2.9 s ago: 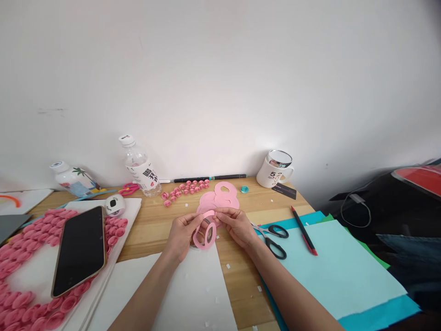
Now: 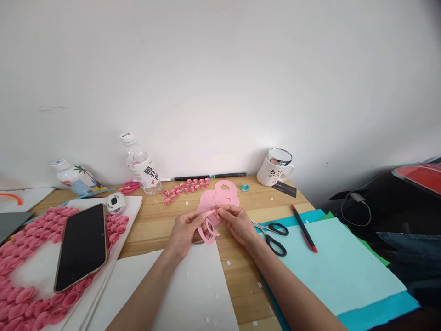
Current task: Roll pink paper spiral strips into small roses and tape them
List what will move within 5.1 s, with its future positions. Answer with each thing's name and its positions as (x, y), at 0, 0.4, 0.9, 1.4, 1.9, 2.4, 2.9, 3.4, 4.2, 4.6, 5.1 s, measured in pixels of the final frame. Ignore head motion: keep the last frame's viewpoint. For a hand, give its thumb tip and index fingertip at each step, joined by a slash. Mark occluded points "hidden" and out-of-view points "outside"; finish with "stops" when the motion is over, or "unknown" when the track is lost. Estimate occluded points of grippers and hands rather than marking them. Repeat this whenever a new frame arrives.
left hand: (208, 214)/(207, 228) (209, 215)/(212, 220) stops

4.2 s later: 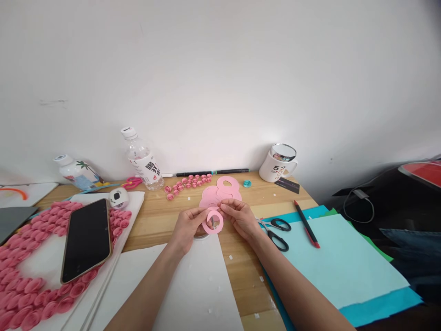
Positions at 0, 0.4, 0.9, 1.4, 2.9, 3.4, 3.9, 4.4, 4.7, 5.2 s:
left hand: (211, 210)/(216, 214) (211, 210)/(215, 213) (210, 209)/(215, 212) (211, 210)/(216, 215) (213, 211)/(217, 215) (215, 213)/(217, 222) (215, 213)/(217, 216) (216, 215)/(218, 217) (219, 217)/(220, 218) (220, 218)/(220, 217)

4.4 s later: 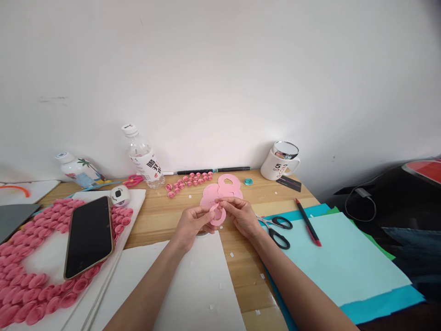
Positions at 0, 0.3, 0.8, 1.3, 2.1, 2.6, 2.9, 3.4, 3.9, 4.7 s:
pink paper spiral strip: (218, 213) (219, 214) (221, 216) (219, 214) (217, 220) (216, 224) (212, 220) (212, 213) stops
left hand: (217, 212)/(219, 214) (220, 214)/(221, 215) (221, 216)/(221, 215) (219, 215)/(219, 212) (219, 212)/(218, 225) (219, 217)/(216, 219) (214, 212)/(214, 213) (212, 209)/(212, 209) (217, 215)/(216, 217) (213, 210)/(212, 213)
right hand: (223, 204)/(221, 202) (223, 205)/(222, 203) (220, 210)/(224, 208) (221, 207)/(220, 205) (217, 219)/(222, 211) (212, 227)/(219, 217) (213, 217)/(213, 215) (212, 217)/(213, 207) (219, 209)/(223, 201) (218, 210)/(216, 209)

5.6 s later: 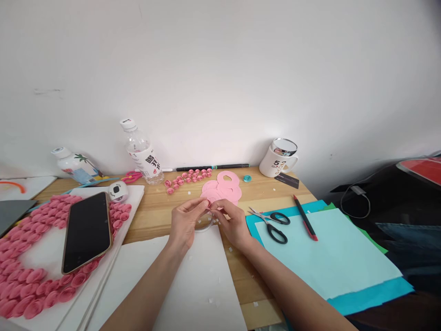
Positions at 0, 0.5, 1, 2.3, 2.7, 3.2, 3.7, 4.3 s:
pink paper spiral strip: (209, 205) (211, 205) (213, 205) (214, 207) (214, 205) (212, 206) (213, 206) (199, 198)
left hand: (210, 202)/(208, 199) (212, 203)/(210, 201) (215, 205)/(213, 203) (216, 208)/(213, 198) (217, 209)/(214, 200) (215, 207)/(214, 201) (216, 206)/(215, 200) (203, 199)/(202, 193)
right hand: (214, 210)/(210, 213) (214, 206)/(212, 205) (215, 206)/(213, 204) (215, 209)/(216, 207) (216, 206)/(216, 205) (215, 208)/(216, 208) (215, 208)/(217, 208) (217, 216)/(209, 210)

